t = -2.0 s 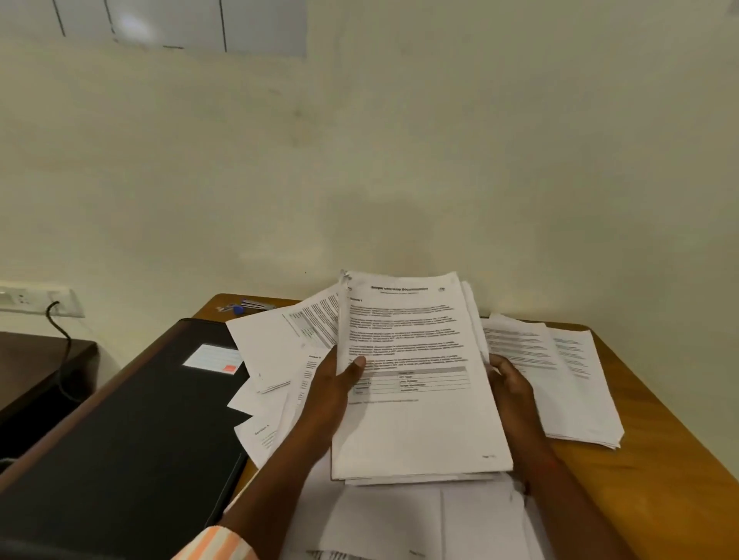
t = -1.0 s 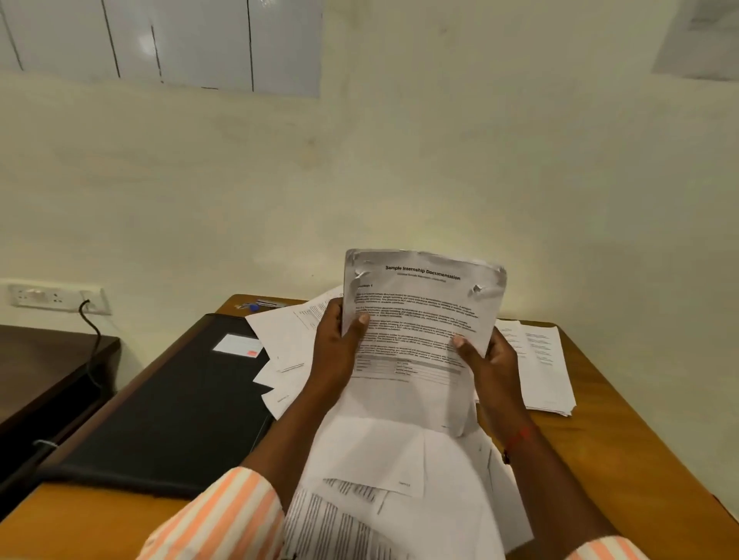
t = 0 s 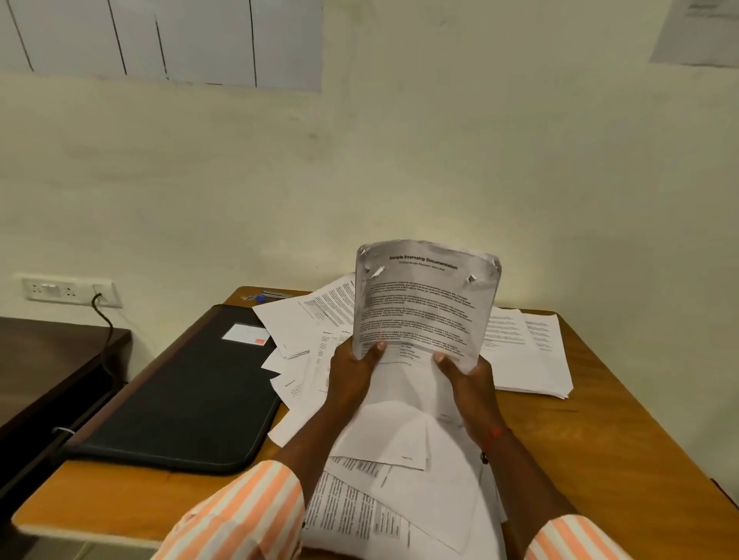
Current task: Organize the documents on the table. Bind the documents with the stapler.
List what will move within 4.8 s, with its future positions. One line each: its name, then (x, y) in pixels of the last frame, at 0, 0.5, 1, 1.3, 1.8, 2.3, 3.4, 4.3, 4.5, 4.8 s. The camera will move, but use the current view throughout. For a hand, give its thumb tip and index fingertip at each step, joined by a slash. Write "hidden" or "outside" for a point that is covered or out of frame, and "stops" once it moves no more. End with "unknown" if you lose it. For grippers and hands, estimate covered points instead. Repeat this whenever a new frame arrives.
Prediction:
stack of printed documents with title page: (418, 333) (422, 324) (401, 357) (374, 381) (361, 394) (338, 390) (320, 393) (336, 390) stops
small blue and silver stapler: (271, 298) (271, 298) (271, 298) (271, 298) (271, 298) (271, 298) (269, 296) (314, 299) stops
left hand: (387, 337)/(377, 334) (392, 350)/(384, 341) (371, 378)/(367, 377) (335, 322)/(339, 335) (325, 332)/(325, 337) (309, 326)/(307, 330) (286, 330)/(288, 332) (299, 326)/(301, 323) stops
right hand: (436, 354)/(444, 338) (438, 358)/(446, 344) (442, 328)/(439, 322) (416, 361)/(409, 347) (403, 371)/(393, 357) (375, 332)/(374, 328) (279, 301)/(283, 298) (318, 307)/(320, 296) (322, 311)/(328, 301) (319, 307)/(320, 295)

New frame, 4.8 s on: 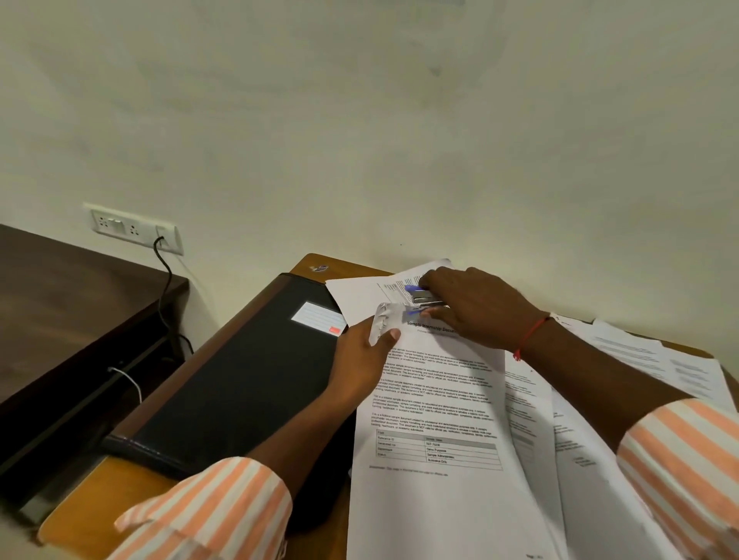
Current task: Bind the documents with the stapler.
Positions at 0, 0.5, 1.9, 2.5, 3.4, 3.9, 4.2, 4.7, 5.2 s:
stack of printed documents with title page: (436, 423) (436, 420) (432, 419) (430, 416) (397, 404) (408, 399) (409, 412) (418, 413) (416, 403)
small blue and silver stapler: (424, 300) (415, 296) (419, 274) (453, 298) (340, 264) (346, 268) stops
pile of loose printed sheets: (537, 433) (537, 433) (537, 433) (537, 433) (537, 433) (432, 290) (477, 314) (499, 382) (530, 462)
left hand: (395, 326)/(393, 321) (396, 328)/(394, 323) (396, 329)/(393, 323) (388, 320)/(390, 316) (369, 322)/(366, 323) (368, 321)/(366, 323) (372, 326)/(367, 319) stops
right hand: (425, 306)/(425, 290) (406, 305)/(407, 282) (407, 289)/(410, 265) (464, 313)/(452, 294) (356, 266)/(350, 261) (360, 284)/(363, 277) (392, 300)/(395, 299) (429, 301)/(432, 295) (467, 316)/(467, 326)

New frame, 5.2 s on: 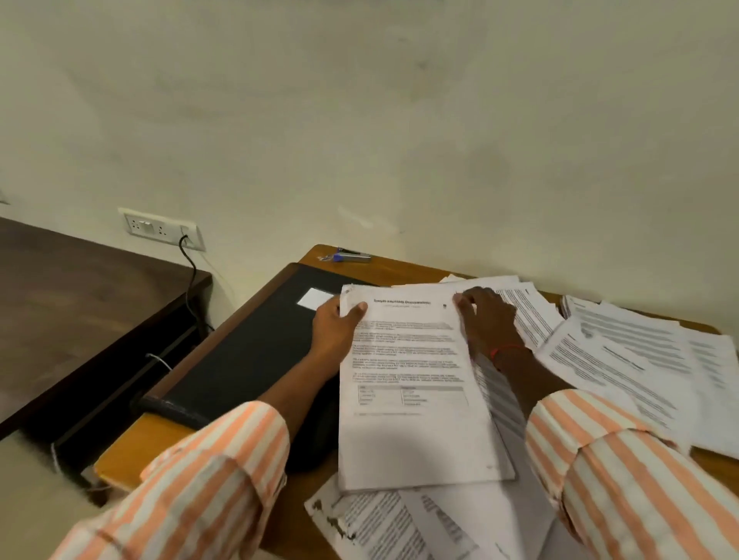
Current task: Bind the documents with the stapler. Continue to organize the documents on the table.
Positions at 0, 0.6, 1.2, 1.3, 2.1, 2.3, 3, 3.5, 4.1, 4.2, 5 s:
stack of printed documents with title page: (410, 375) (420, 330) (317, 344) (309, 347) (284, 348) (288, 343) stops
pile of loose printed sheets: (514, 416) (514, 416) (514, 416) (514, 416) (505, 419) (475, 419) (492, 407) (494, 396) (483, 395) (482, 394) (479, 386)
left hand: (363, 305)/(361, 298) (369, 314)/(361, 313) (275, 326)/(264, 298) (269, 327)/(258, 298) (343, 326)/(334, 306) (448, 367)/(431, 350) (464, 346)/(451, 344) (458, 345)/(441, 320) (448, 343)/(431, 316) (448, 341)/(431, 313) (445, 333)/(425, 306)
right hand: (458, 295)/(461, 306) (475, 342)/(470, 328) (364, 355)/(368, 346) (350, 362)/(354, 357) (416, 364)/(429, 355) (514, 392)/(542, 388) (562, 385)/(582, 360) (564, 373)/(583, 358) (544, 435)/(578, 402) (544, 419)/(575, 389) (493, 493)/(498, 377)

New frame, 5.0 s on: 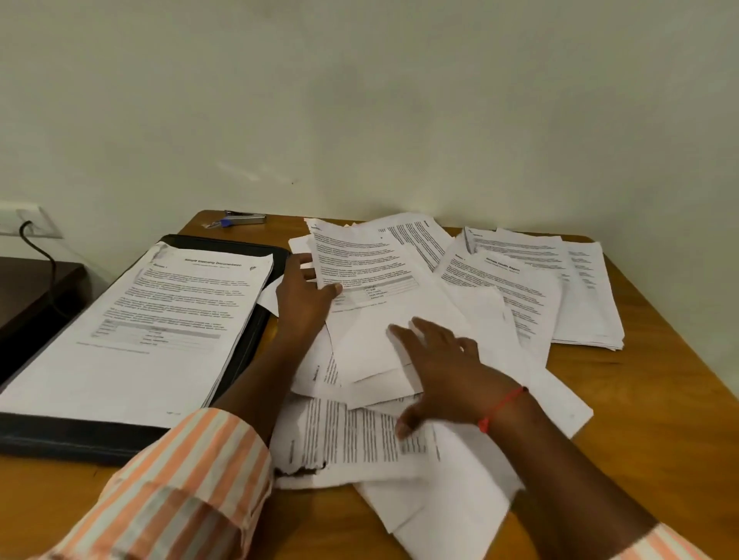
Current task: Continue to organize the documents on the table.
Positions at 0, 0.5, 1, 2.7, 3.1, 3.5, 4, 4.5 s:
pile of loose printed sheets: (381, 329) (382, 316) (399, 301) hidden (430, 303) (408, 287) (404, 307) (406, 309)
left hand: (340, 283)/(316, 258) (339, 279)/(315, 256) (353, 275)/(347, 260) unknown
right hand: (392, 430)/(392, 317) (401, 391)/(427, 302) (514, 294)/(514, 288) unknown

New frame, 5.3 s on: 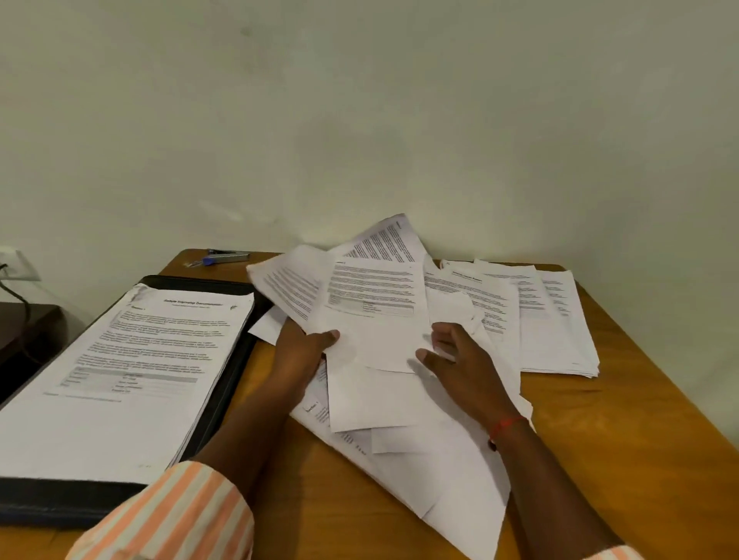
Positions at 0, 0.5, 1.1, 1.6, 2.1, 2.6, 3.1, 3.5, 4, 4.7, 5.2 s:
pile of loose printed sheets: (379, 346) (385, 346) (380, 350) (388, 355) (389, 357) (388, 357) (400, 365) (368, 448) stops
small stack of printed pages: (543, 318) (543, 318) (543, 318) (543, 318) (530, 326) (517, 323) (514, 238) (411, 297) (393, 324) (437, 308) (425, 333)
left hand: (341, 332)/(320, 306) (344, 335)/(326, 306) (331, 332)/(315, 302) (329, 327)/(306, 303) (333, 325)/(309, 304) (332, 327)/(309, 304) (361, 327)/(348, 309) (325, 289)/(300, 280) (336, 310)/(321, 290) (334, 305)/(321, 289) (312, 298)/(317, 290)
right hand: (421, 352)/(433, 332) (427, 339)/(449, 319) (435, 337)/(447, 329) (426, 339)/(435, 321) (499, 344)/(569, 344) (513, 351)/(561, 338) (524, 301)/(568, 286) (455, 329)/(465, 302) (445, 332)/(453, 306) (478, 325)/(483, 304) (467, 340)/(471, 314)

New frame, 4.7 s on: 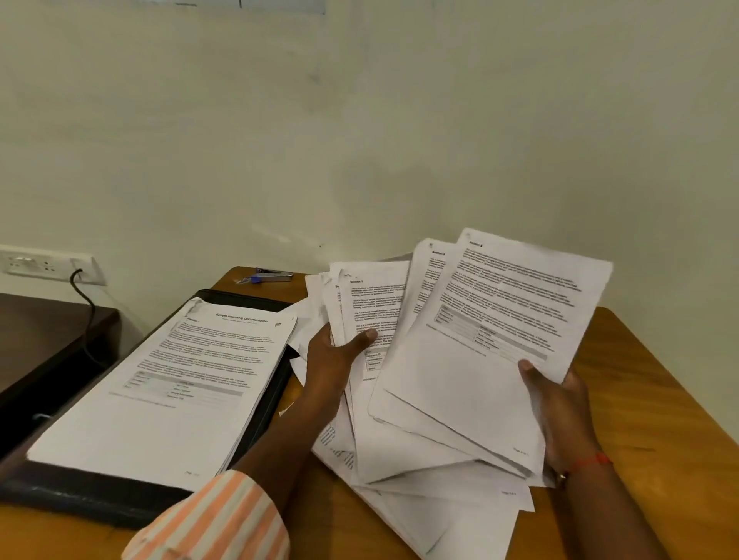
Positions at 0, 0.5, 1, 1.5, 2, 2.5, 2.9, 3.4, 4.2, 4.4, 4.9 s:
pile of loose printed sheets: (416, 491) (416, 491) (402, 478) (404, 495) (398, 466) (409, 490) stops
small stack of printed pages: (485, 346) (472, 370) (487, 355) (460, 382) (487, 359) (467, 355) (465, 358) (506, 346) (480, 397) (469, 391) (527, 357)
printed sheet with torn top: hidden hidden hidden hidden hidden (362, 304) (362, 304) (381, 337) (371, 328) (317, 282) (437, 396)
left hand: (376, 332)/(363, 315) (355, 323)/(359, 316) (381, 347)/(359, 330) (375, 337)/(364, 338) (361, 325)/(339, 310) (376, 331)/(377, 320) (376, 332)/(380, 335) (363, 326)/(360, 331) (318, 305)/(320, 307) (254, 304)/(253, 306) (396, 336)/(392, 339)
right hand: (521, 365)/(526, 343) (508, 379)/(513, 352) (515, 371)/(520, 349) (493, 378)/(492, 351) (513, 372)/(518, 350) (496, 372)/(493, 347) (500, 373)/(498, 351) (535, 366)/(545, 349) (494, 380)/(527, 355) (463, 399)/(480, 375) (491, 375)/(482, 363)

